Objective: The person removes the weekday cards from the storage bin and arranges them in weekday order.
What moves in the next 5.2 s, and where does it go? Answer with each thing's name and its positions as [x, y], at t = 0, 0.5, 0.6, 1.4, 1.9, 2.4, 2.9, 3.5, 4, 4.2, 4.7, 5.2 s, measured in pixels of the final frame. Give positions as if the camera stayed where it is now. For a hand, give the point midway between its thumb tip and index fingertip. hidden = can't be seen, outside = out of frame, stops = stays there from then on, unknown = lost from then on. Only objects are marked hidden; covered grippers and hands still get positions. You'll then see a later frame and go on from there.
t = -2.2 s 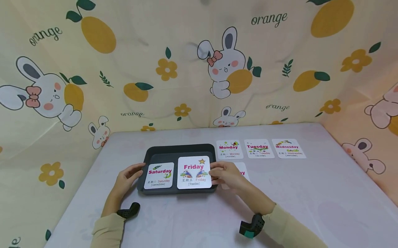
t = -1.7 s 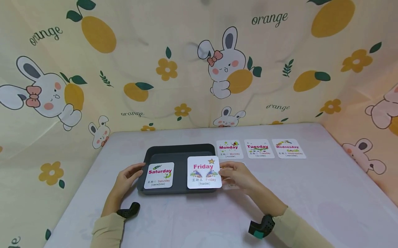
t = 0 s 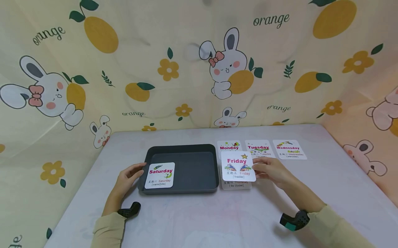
Friday card: [238, 166] [243, 168] [245, 169] [259, 169] [264, 170] [267, 173] stops
right hand: [254, 164] [259, 166] [260, 167] [275, 167] [280, 169] [283, 172] [284, 172] [286, 172] [287, 172] [282, 171] [260, 169] [244, 169]

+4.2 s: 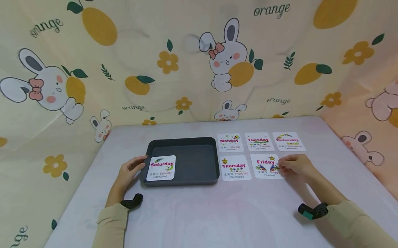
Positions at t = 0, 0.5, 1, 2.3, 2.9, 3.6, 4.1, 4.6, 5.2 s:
right hand: [281, 163] [259, 161] [244, 162] [204, 163] [190, 163] [180, 166] [179, 166] [174, 166] [181, 163]

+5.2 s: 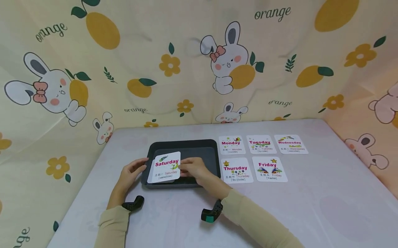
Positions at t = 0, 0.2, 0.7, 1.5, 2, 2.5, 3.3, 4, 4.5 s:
Saturday card: [167, 167] [169, 167] [177, 168] [194, 170] [203, 168] [217, 168] [237, 168] [256, 165] [270, 163]
right hand: [182, 165] [185, 166] [194, 167] [211, 169] [221, 166] [233, 166] [252, 168] [270, 164] [285, 162]

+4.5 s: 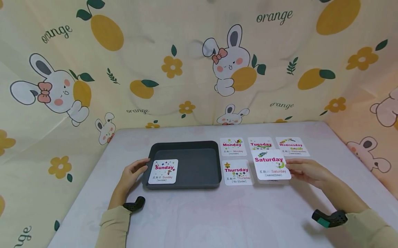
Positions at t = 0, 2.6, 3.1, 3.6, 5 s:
Saturday card: [271, 165] hidden [307, 173] stops

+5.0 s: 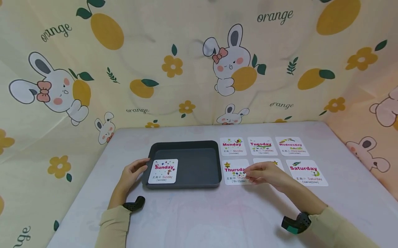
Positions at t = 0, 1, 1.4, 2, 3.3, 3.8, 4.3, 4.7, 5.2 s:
right hand: [249, 173] [219, 172] [207, 170] [195, 167] [185, 160] [182, 159] [176, 165] [175, 166] [178, 164]

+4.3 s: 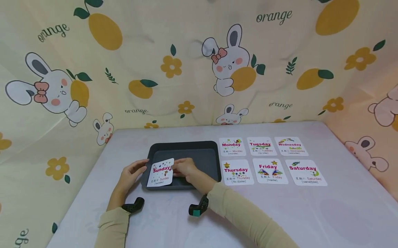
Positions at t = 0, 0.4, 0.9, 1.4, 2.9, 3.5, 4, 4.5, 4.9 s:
Sunday card: [160, 172] [161, 172] [162, 171] [168, 168] [193, 180] [207, 184] [220, 186] [229, 188] [237, 194]
right hand: [175, 165] [174, 166] [177, 165] [184, 163] [211, 173] [224, 177] [237, 179] [245, 182] [251, 188]

